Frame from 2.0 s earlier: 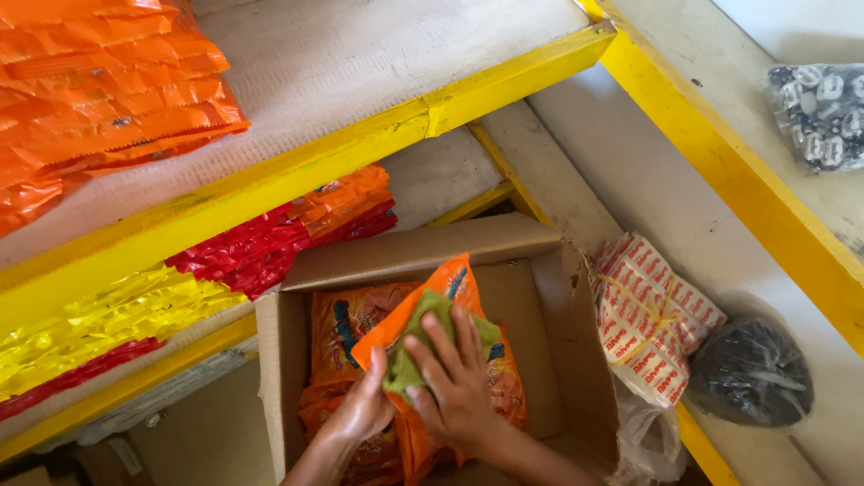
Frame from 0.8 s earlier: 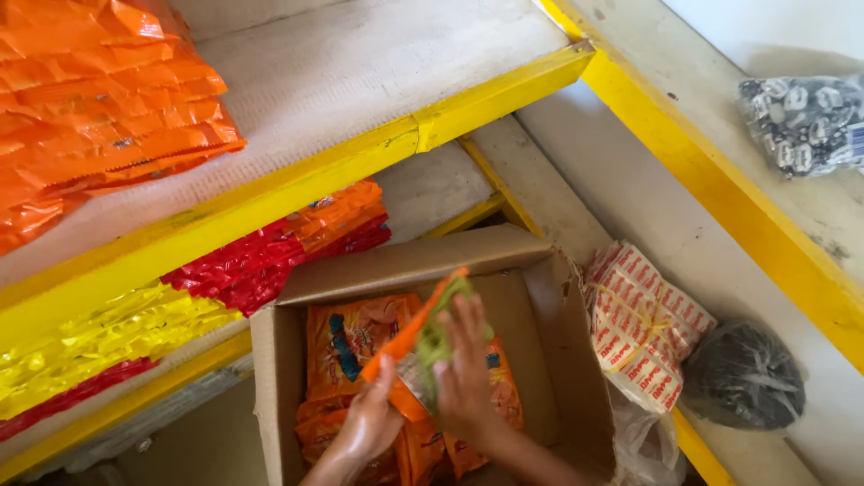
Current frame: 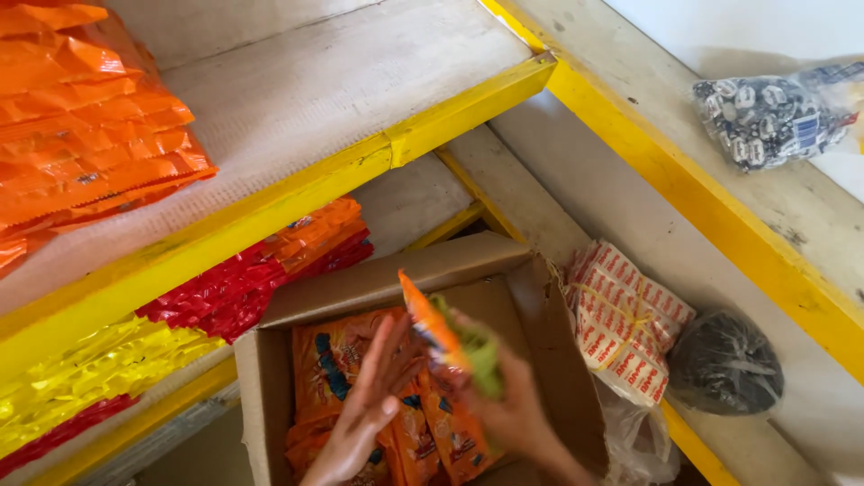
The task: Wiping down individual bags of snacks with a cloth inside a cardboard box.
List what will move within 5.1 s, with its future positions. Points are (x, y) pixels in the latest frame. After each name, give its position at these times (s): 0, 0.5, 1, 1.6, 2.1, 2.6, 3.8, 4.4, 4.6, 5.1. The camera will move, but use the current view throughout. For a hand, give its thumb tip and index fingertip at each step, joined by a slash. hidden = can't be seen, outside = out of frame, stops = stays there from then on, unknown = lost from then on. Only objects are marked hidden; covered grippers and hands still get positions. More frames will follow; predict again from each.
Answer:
green cloth: (475, 354) (523, 315) (495, 328) (437, 349) (421, 363) (417, 370) stops
orange Dynamite candy bag: (435, 331) (461, 371) (430, 384) (412, 378) stops
left hand: (400, 397)/(392, 318) (383, 380)/(393, 337) (344, 354)/(397, 339) (357, 357)/(403, 342) (366, 362)/(403, 339) (365, 369)/(401, 347) (363, 364)/(411, 344) stops
right hand: (457, 385)/(459, 323) (511, 357)/(497, 349) (486, 340)/(479, 325) (422, 383)/(421, 328) (403, 405)/(401, 350) (401, 420)/(394, 365) (403, 421)/(393, 371) (404, 422)/(395, 370) (405, 422)/(394, 370) (406, 415)/(399, 364)

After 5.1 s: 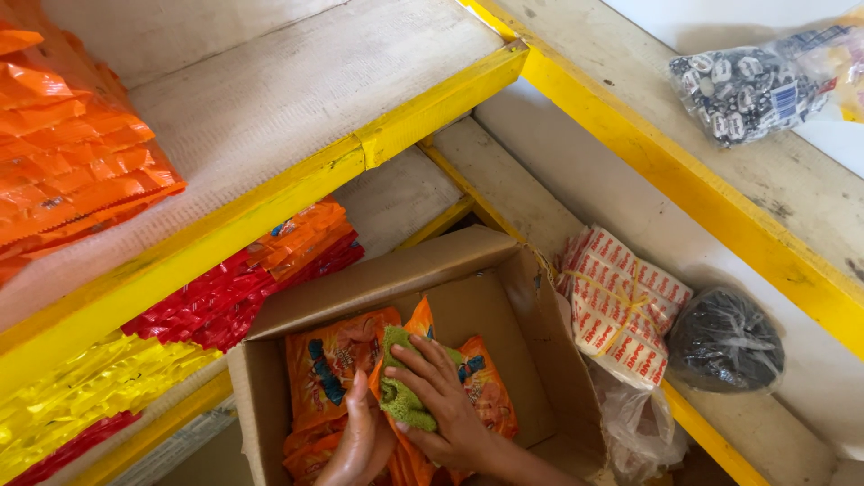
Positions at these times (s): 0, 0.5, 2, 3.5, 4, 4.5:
green cloth: (405, 378) (408, 370) (407, 365) (406, 358) (414, 344) (408, 344)
orange Dynamite candy bag: (402, 385) (408, 384) (411, 387) (415, 385) (416, 374) (408, 379)
left hand: (358, 372)/(406, 347) (361, 372)/(407, 348) (398, 391)/(407, 359) (387, 405)/(405, 372) (424, 417)/(421, 372) (378, 397)/(406, 373)
right hand: (394, 423)/(385, 371) (397, 416)/(389, 363) (403, 409)/(395, 357) (396, 406)/(385, 351) (412, 379)/(401, 326) (404, 384)/(393, 330)

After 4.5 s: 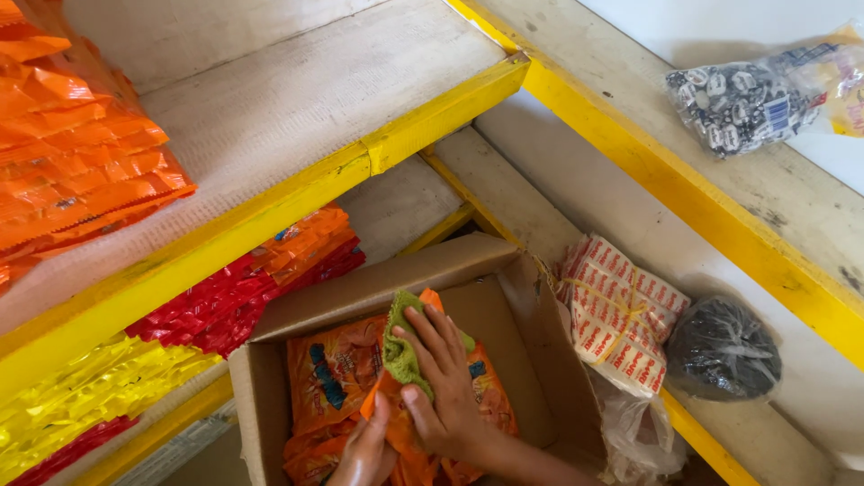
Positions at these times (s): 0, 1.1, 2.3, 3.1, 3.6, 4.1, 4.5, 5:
green cloth: (409, 343) (373, 324) (401, 304) (392, 362) (399, 333) (434, 324) (459, 329) (457, 335)
orange Dynamite candy bag: (408, 381) (380, 368) (409, 388) (379, 347) (390, 358) (383, 359) (389, 364) (390, 367)
left hand: (378, 399)/(406, 376) (357, 399)/(388, 389) (407, 424)/(401, 433) (366, 382)/(394, 361) (379, 384)/(405, 367) (354, 372)/(400, 351) (347, 366)/(395, 351) (345, 361)/(394, 353)
right hand: (405, 382)/(395, 329) (373, 351)/(362, 300) (390, 304)/(390, 278) (387, 398)/(387, 336) (399, 362)/(398, 307) (434, 310)/(431, 283) (459, 297)/(447, 299) (456, 313)/(445, 304)

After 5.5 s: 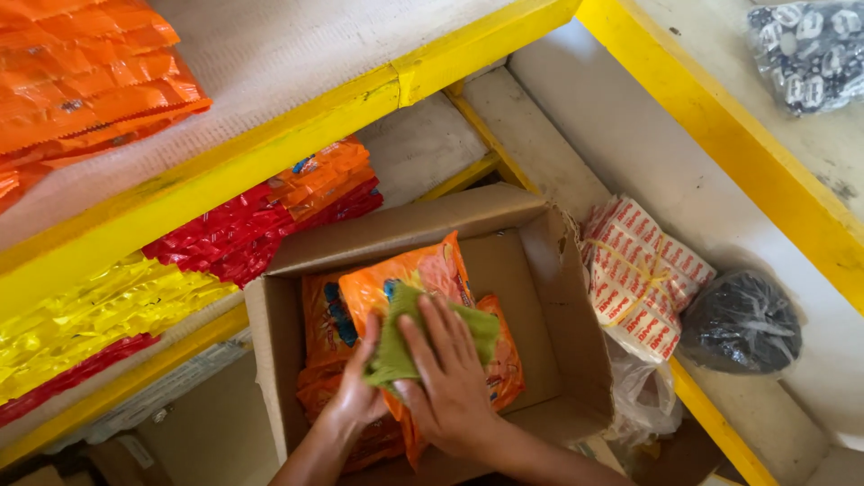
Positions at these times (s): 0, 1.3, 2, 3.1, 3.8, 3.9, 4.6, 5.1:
green cloth: (421, 337) (419, 331) (418, 337) (430, 278) (440, 285) (454, 279) (499, 362) (499, 362)
orange Dynamite candy bag: (410, 308) (403, 304) (401, 303) (395, 331) (419, 333) (424, 340) (427, 351) (430, 323)
left hand: (364, 320)/(422, 314) (362, 327)/(418, 319) (371, 343)/(423, 325) (356, 324)/(398, 307) (385, 322)/(426, 315) (386, 321)/(426, 319) (374, 327)/(414, 337) (342, 300)/(387, 300)
right hand: (400, 374)/(406, 315) (405, 362)/(420, 304) (415, 362)/(428, 303) (447, 288)/(454, 238) (449, 296)/(453, 250) (468, 287)/(469, 243) (520, 291)/(521, 254) (499, 314)/(485, 294)

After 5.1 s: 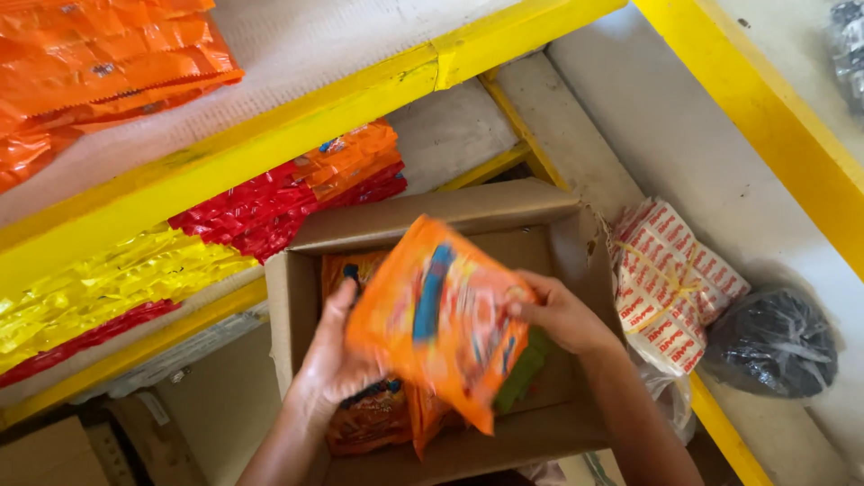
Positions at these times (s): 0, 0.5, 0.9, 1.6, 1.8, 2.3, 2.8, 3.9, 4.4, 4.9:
orange Dynamite candy bag: (440, 319) (451, 301) (444, 283) (388, 246) (378, 233) (360, 172) hidden hidden hidden (325, 170)
left hand: (353, 288)/(399, 292) (424, 329)/(394, 264) (428, 340)/(405, 271) (380, 284)/(365, 247) (360, 271)/(336, 232) (322, 215)/(328, 202) (304, 197)/(311, 185) (287, 198)/(293, 189) (283, 216)/(288, 204) (339, 271)/(350, 255)
right hand: (511, 314)/(498, 292) (496, 353)/(493, 297) (484, 330)/(480, 282) (436, 298)/(420, 236) (429, 276)/(412, 219) (406, 187)/(389, 144) (396, 165)/(385, 133) (401, 149)/(398, 121) (393, 143)/(393, 115) (403, 260)/(393, 247)

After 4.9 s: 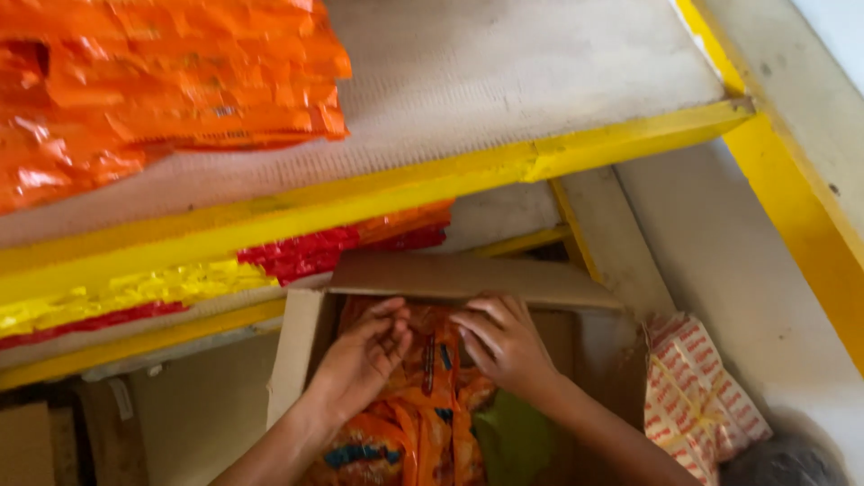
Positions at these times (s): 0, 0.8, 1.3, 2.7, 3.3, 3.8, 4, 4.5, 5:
green cloth: (516, 432) (497, 431) (463, 375) (626, 448) (564, 371) (479, 377) (454, 410) (487, 372) (474, 380)
orange Dynamite candy bag: (421, 344) (421, 344) (414, 370) (531, 404) (457, 450) (476, 430) (484, 406) (482, 440) (484, 431)
left hand: (385, 320)/(398, 304) (415, 340)/(426, 328) (411, 327)/(417, 307) (468, 395)/(503, 380) (384, 388)/(453, 346) (438, 366)/(495, 354) (418, 370)/(472, 360) (434, 380)/(497, 374) (420, 378)/(495, 380)
right hand: (461, 330)/(454, 315) (497, 436)/(495, 385) (456, 354)/(464, 333) (597, 412)/(597, 356) (591, 320)/(557, 310) (491, 381)/(497, 322) (450, 425)/(448, 378) (487, 391)/(482, 362) (462, 403)/(464, 379)

